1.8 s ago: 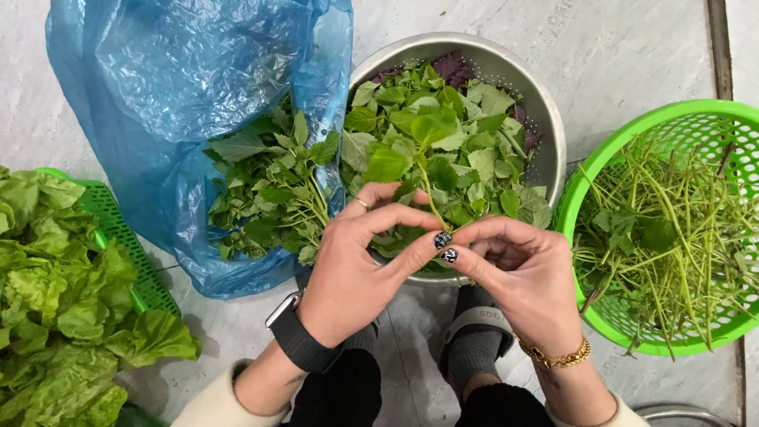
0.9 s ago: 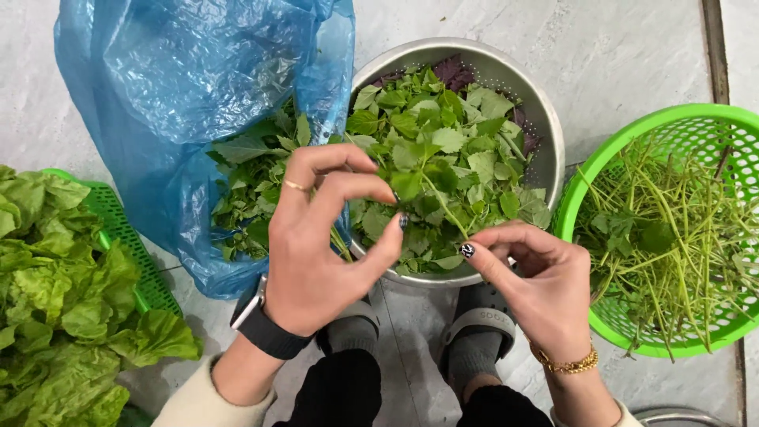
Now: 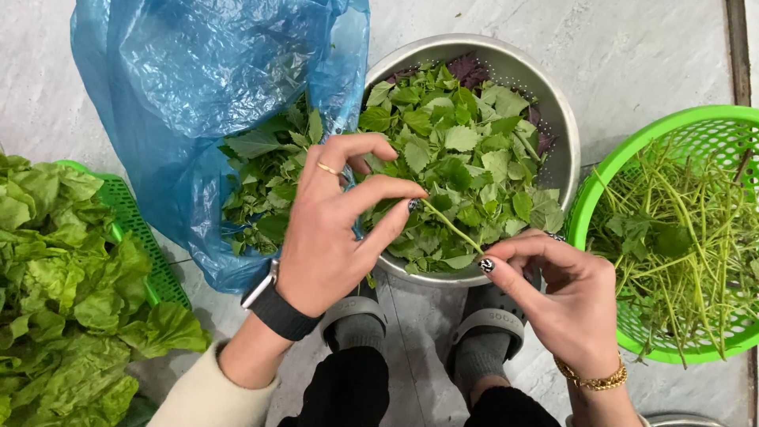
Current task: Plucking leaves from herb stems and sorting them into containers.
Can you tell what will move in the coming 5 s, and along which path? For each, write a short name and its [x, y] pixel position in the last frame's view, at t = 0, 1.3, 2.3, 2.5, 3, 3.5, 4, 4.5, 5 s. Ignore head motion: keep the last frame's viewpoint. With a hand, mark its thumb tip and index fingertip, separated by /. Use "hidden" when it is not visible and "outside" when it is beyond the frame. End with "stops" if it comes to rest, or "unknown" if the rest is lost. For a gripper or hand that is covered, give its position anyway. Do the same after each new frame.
short green herb sprig: [448, 223] [455, 215] [538, 216] [701, 232] hidden hidden hidden hidden hidden
bunch of leafy herb stems: [296, 147] [296, 147] [296, 147] [296, 147] [296, 147] [296, 147] [279, 219] [217, 224] [220, 221]
left hand: [407, 198]/[418, 195] [403, 195]/[406, 193] [411, 202]/[425, 168] [395, 202]/[397, 193] [303, 214]/[311, 199] [329, 274]/[343, 280] [355, 267]/[357, 265] [344, 276]/[349, 274] [348, 279]/[355, 273]
right hand: [487, 264]/[489, 258] [489, 261]/[494, 251] [559, 261]/[563, 257] [701, 265]/[713, 264] [517, 255]/[511, 243] [375, 268]/[382, 273] [377, 283]/[372, 279] [377, 295]/[364, 299] [374, 285]/[367, 303]

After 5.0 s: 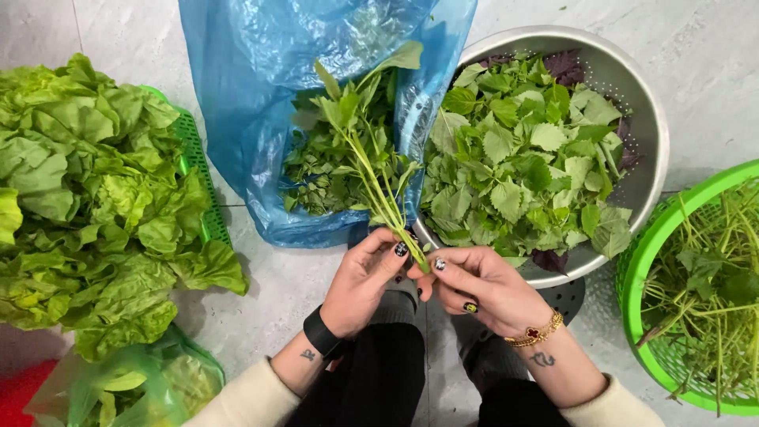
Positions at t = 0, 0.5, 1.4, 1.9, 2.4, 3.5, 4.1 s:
bunch of leafy herb stems: [362, 157] [369, 153] [381, 157] [350, 162] [328, 201] [325, 159] [372, 155]
long thin herb sprig: hidden hidden [418, 188] [419, 182] [442, 170] [655, 144] [686, 147]
left hand: [405, 251]/[412, 248] [403, 238]/[404, 230] [412, 253]/[404, 236] [408, 247]/[408, 236] [409, 237]/[411, 226] [350, 236]/[348, 228] [569, 239]/[581, 223]
right hand: [433, 263]/[421, 278] [429, 268]/[418, 260] [431, 263]/[429, 257] [436, 247]/[434, 243] [463, 229]/[462, 227] [670, 241]/[663, 227] [604, 249]/[610, 237]

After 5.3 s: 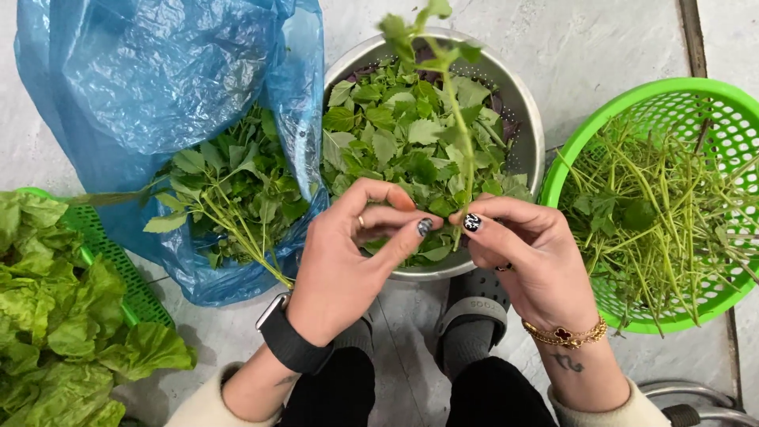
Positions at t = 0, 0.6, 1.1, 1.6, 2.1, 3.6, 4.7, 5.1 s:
long thin herb sprig: [457, 116] [457, 116] [442, 121] [418, 126] [481, 147] [429, 192] [439, 198] [438, 195]
left hand: [422, 226]/[411, 211] [433, 241]/[419, 217] [409, 208]/[404, 190] [424, 216]/[394, 195] [441, 240]/[407, 227] [416, 225]/[406, 203] [413, 240]/[420, 228] [401, 214]/[410, 206]
right hand: [470, 228]/[462, 219] [456, 234]/[450, 220] [453, 237]/[451, 222] [485, 225]/[480, 213] [470, 231]/[460, 215] [445, 252]/[445, 251] [452, 246]/[452, 246] [449, 248]/[451, 248]

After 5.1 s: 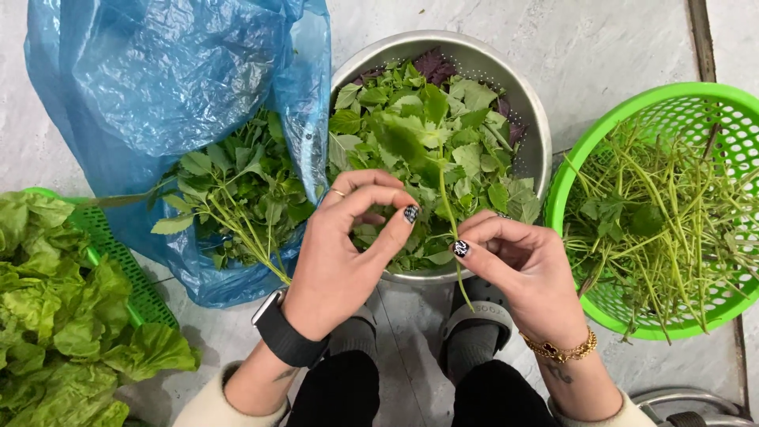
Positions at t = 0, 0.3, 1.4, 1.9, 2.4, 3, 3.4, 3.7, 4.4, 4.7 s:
long thin herb sprig: [446, 199] [434, 207] [448, 225] [451, 237] [456, 237] [450, 237] [454, 238] [453, 237] [457, 243] [455, 244]
left hand: [409, 219]/[418, 210] [430, 226]/[434, 216] [438, 229]/[431, 232] [439, 238]/[426, 254] [430, 233]/[428, 220] [420, 224]/[415, 221] [423, 226]/[426, 223] [423, 228]/[425, 226] [437, 242]/[452, 220] [440, 244]/[438, 238]
right hand: [456, 252]/[458, 253] [449, 257]/[450, 252] [449, 255]/[455, 257] [456, 257]/[455, 254] [462, 256]/[489, 268] [456, 257]/[457, 252] [459, 263]/[463, 265] [460, 266]/[483, 275] [451, 262]/[454, 250] [448, 264]/[455, 267]

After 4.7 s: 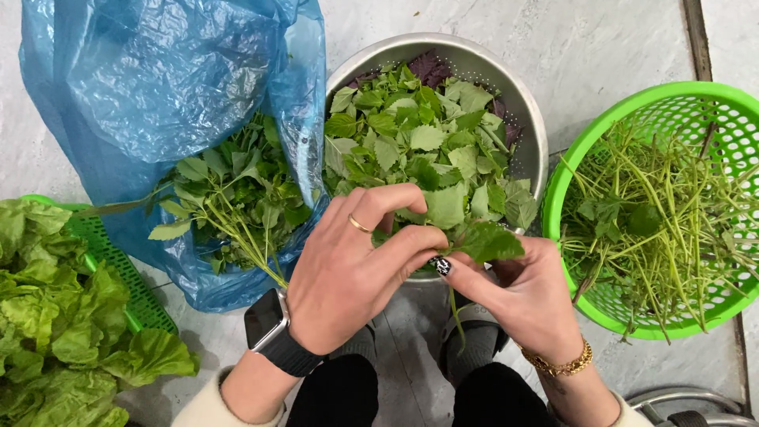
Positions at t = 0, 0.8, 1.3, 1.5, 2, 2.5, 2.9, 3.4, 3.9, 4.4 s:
long thin herb sprig: [451, 247] [461, 258] [456, 274] [456, 271] [447, 231] [434, 245] [429, 244] [434, 237] [434, 237] [434, 244]
left hand: [436, 247]/[434, 241] [406, 228]/[413, 215] [419, 234]/[419, 223] [418, 234]/[419, 227] [372, 215]/[384, 192] [405, 248]/[402, 242] [396, 238]/[400, 236] [388, 221]/[394, 215] [405, 239]/[404, 238] [405, 225]/[419, 206]
right hand: [445, 266]/[452, 269] [464, 240]/[449, 243] [457, 248]/[442, 252] [456, 247]/[443, 253] [465, 246]/[461, 246] [452, 253]/[448, 252] [450, 254]/[447, 254] stops

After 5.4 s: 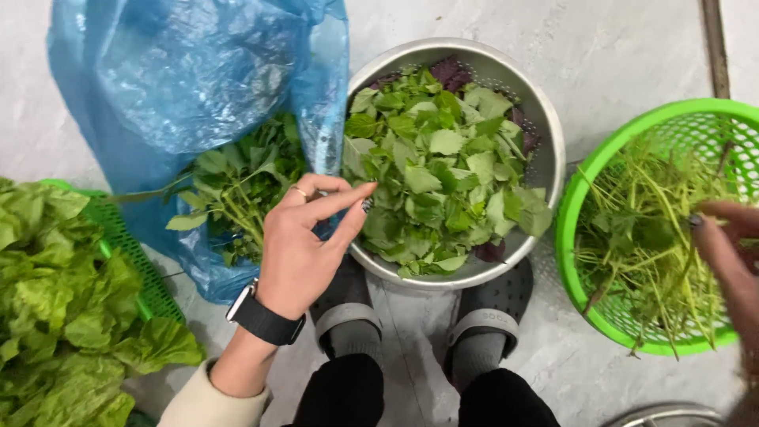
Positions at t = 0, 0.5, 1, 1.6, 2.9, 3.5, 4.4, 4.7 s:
bunch of leafy herb stems: [235, 204] [235, 204] [244, 221] [230, 204] [246, 202] stops
bushy green herb sprig: hidden hidden hidden [335, 226] [467, 167] [470, 180] [450, 193] [451, 193]
left hand: [361, 207]/[372, 184] [219, 227]/[247, 244] [293, 276]/[295, 281] [320, 306]/[321, 306] [352, 255]/[363, 250] [460, 227]/[488, 224] [439, 225]/[438, 223] [422, 214]/[430, 207]
right hand: [695, 222]/[707, 205] [465, 273]/[460, 262] [324, 293]/[324, 290] [329, 293]/[329, 286] [463, 266]/[471, 262] [473, 272]/[479, 267] [470, 272]/[472, 264] [470, 272]/[472, 266]

